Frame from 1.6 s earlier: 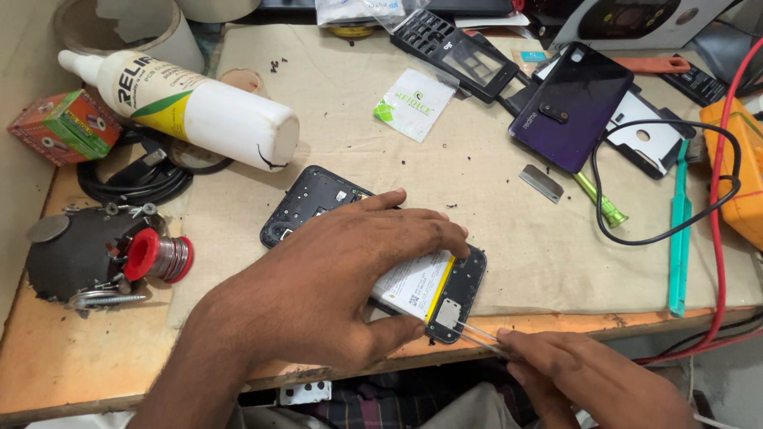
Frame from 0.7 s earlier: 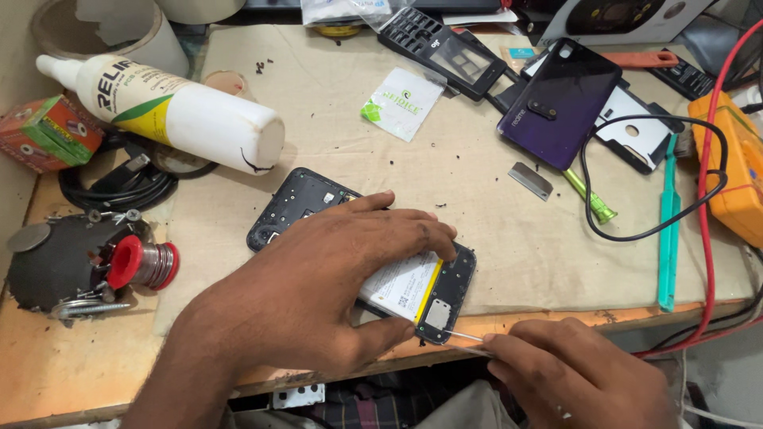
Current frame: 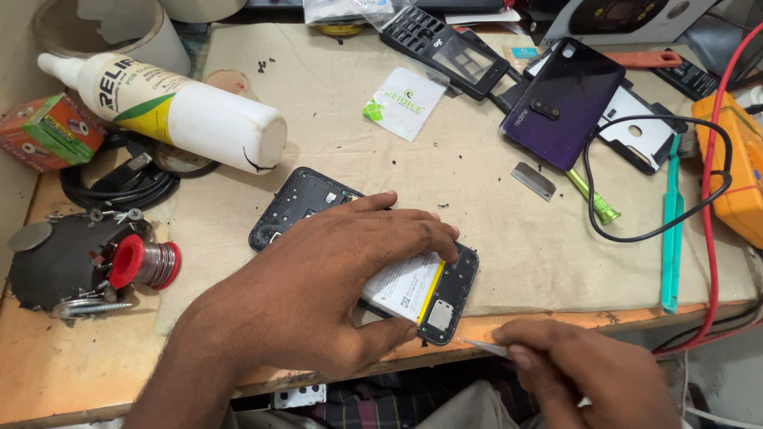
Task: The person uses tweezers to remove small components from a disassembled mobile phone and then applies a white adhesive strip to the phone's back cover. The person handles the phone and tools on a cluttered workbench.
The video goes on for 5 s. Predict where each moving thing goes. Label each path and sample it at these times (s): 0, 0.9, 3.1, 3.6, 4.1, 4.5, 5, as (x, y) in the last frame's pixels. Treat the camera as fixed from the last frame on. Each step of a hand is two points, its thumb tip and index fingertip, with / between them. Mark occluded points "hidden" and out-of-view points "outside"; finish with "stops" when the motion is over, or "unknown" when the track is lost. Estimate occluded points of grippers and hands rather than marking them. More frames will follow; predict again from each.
opened black phone with exposed battery: (364, 256) (363, 255) hidden hidden (367, 260) (370, 232) (369, 237)
metal tweezers: (510, 354) (518, 295) (491, 282) (469, 274) (491, 282) (480, 270) (449, 259)
left hand: (400, 338)/(450, 260) (427, 348)/(438, 261) unknown
right hand: (516, 354)/(510, 331) (533, 351)/(500, 300) (484, 283)/(491, 286) (471, 278)/(477, 277) (481, 285)/(485, 282) (468, 277)/(468, 270) (446, 266)/(455, 257)

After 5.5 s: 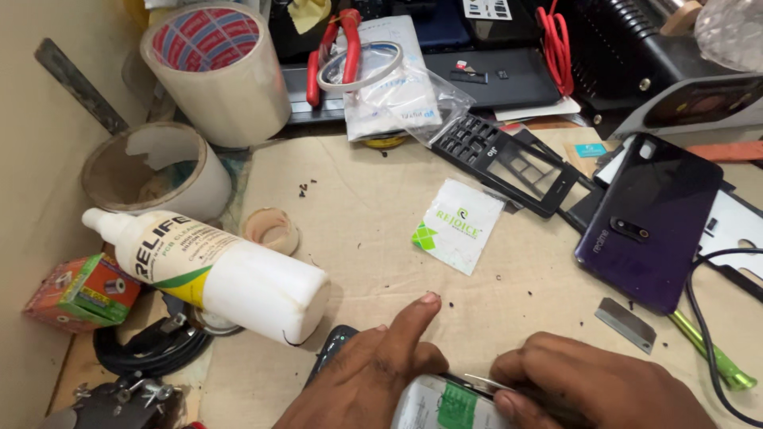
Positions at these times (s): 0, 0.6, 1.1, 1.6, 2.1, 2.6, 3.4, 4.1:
opened black phone with exposed battery: (420, 410) (419, 411) (421, 412) (420, 408) (421, 408) (421, 410) (415, 385) (415, 389)
metal tweezers: (513, 392) (506, 393) (509, 397) (508, 397) (498, 396) (493, 396) (472, 401) (456, 405)
left hand: (424, 394)/(417, 300) (426, 397)/(407, 300) (424, 394)/(411, 300) (423, 398)/(414, 310) (426, 395)/(413, 310) (428, 400)/(414, 311) (420, 362)/(412, 333) (410, 350)/(406, 318)
right hand: (509, 406)/(512, 389) (500, 408)/(504, 390) (487, 404)/(493, 386) (499, 412)/(499, 392) (491, 409)/(489, 389) (492, 410)/(495, 392) (500, 421)/(489, 409) (499, 419)/(493, 406)

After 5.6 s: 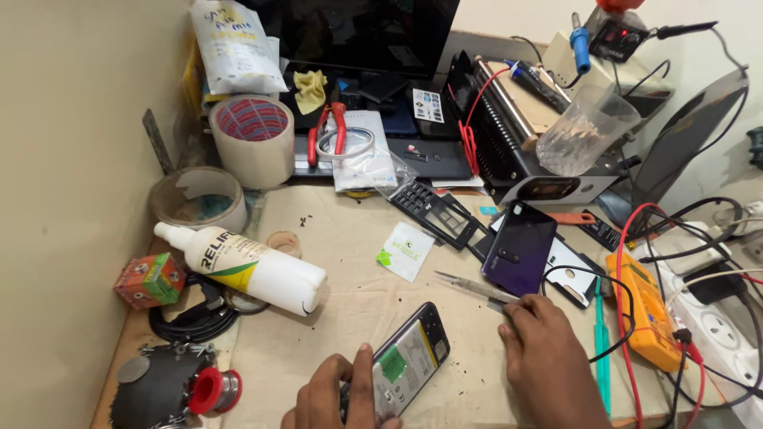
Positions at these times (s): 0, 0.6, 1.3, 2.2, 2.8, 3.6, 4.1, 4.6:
opened black phone with exposed battery: (393, 372) (387, 390) (390, 389) (392, 384) (396, 384) (403, 375) stops
thin metal pry blade: (497, 306) (460, 315) (408, 328) (393, 353) (399, 350) (394, 389) (392, 388) (389, 400)
left hand: (392, 420)/(364, 354) (381, 417)/(358, 367) (385, 404)/(364, 381) (384, 409)/(364, 388) (388, 409)/(367, 383) (392, 395)/(372, 371) (387, 412)/(376, 381) (389, 412)/(377, 379)
right hand: (504, 325)/(510, 306) (477, 374)/(472, 345) (418, 334)/(412, 316) (406, 350)/(402, 339) (403, 358)/(399, 349) (405, 390)/(406, 378) (409, 383)/(407, 372) (403, 396)/(401, 385)

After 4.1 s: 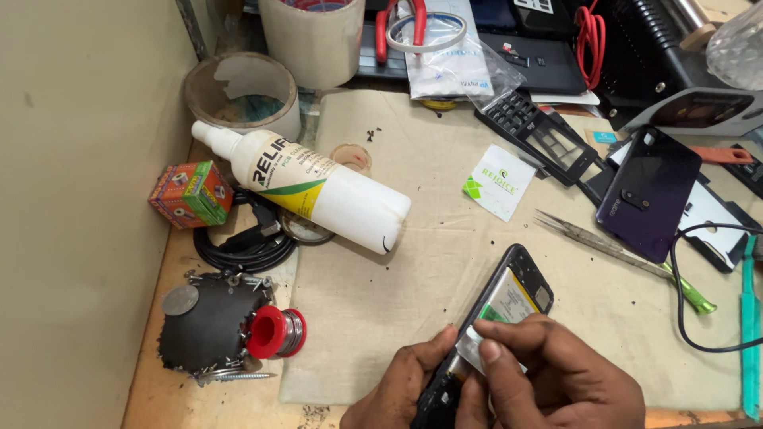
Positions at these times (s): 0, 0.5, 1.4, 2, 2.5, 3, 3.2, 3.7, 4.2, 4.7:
opened black phone with exposed battery: (486, 336) (485, 337) (491, 340) (483, 334) (481, 335) (482, 332) (503, 342) (448, 314) (418, 307) (357, 302)
thin metal pry blade: (473, 350) (469, 362) (549, 295) (549, 291) (547, 291) (544, 290) (559, 293) (514, 281) (493, 261) (535, 258)
left hand: (464, 374)/(450, 337) (466, 374)/(451, 335) (478, 367)/(459, 335) (461, 354)/(452, 327) (477, 369)/(449, 320) (468, 368)/(440, 321) (489, 376)/(472, 332) (426, 334)/(405, 301) (398, 338)/(372, 308) (336, 336)/(310, 308)
right hand: (492, 345)/(489, 332) (482, 358)/(480, 345) (565, 308)/(562, 279) (464, 368)/(476, 352) (536, 334)/(533, 295) (514, 394)/(503, 360) (566, 353)/(610, 260) (473, 381)/(522, 291) (511, 352)/(542, 282) (654, 278)/(648, 268)

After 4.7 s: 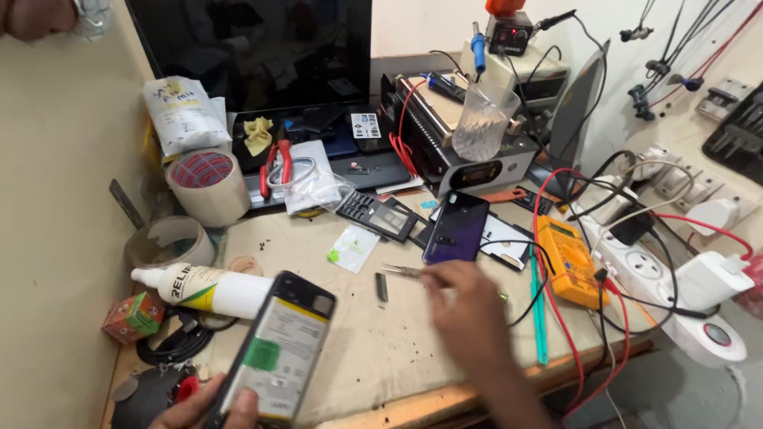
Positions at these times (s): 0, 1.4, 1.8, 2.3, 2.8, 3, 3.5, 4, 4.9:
opened black phone with exposed battery: (274, 357) (330, 356) (337, 353) (337, 353) (335, 354) (333, 362) (335, 358) (331, 360) outside
teal toothbrush: (538, 304) (362, 332) (352, 379) (412, 362) (396, 409) (373, 329) (422, 360) (428, 375) (414, 368)
left hand: (259, 387)/(238, 371) (230, 333)/(291, 319) (294, 334)/(306, 327) (300, 340)/(305, 329) (300, 344)/(305, 333) (300, 355)/(304, 336) (300, 356)/(302, 338) (294, 355)/(298, 335) outside
right hand: (423, 275)/(427, 271) (366, 375)/(355, 339) (394, 367)/(395, 341) (425, 382)/(427, 350) (423, 395)/(424, 362) (402, 361)/(394, 327) (445, 394)/(446, 374) (453, 413)/(467, 418) (458, 383)/(473, 368)

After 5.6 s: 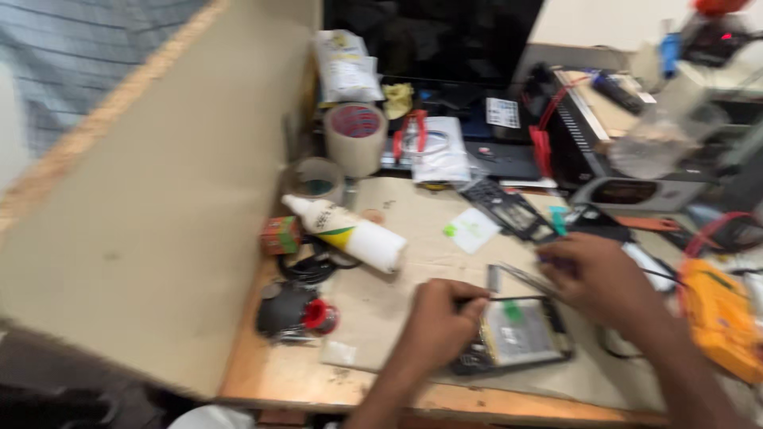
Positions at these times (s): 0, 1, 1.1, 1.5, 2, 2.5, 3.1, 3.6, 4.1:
teal toothbrush: (560, 238) (576, 277) stops
green precision screwdriver: (620, 315) (620, 315) (620, 315) (719, 314) (604, 320) (595, 391) outside outside outside
left hand: (484, 301)/(486, 292) (459, 353)/(450, 309) (370, 343)/(373, 312) (351, 374)/(345, 347) (381, 390)/(379, 374) (497, 421)/(486, 397) (491, 420)/(487, 409) (472, 407)/(480, 405) (486, 422)/(492, 421)
right hand: (539, 271)/(542, 257) (618, 312)/(623, 301) (632, 300)/(637, 291) (719, 283)/(704, 285) (593, 323)/(609, 322) (549, 393)/(554, 387) outside/(500, 427) (690, 428)/(645, 424) outside/(660, 424)

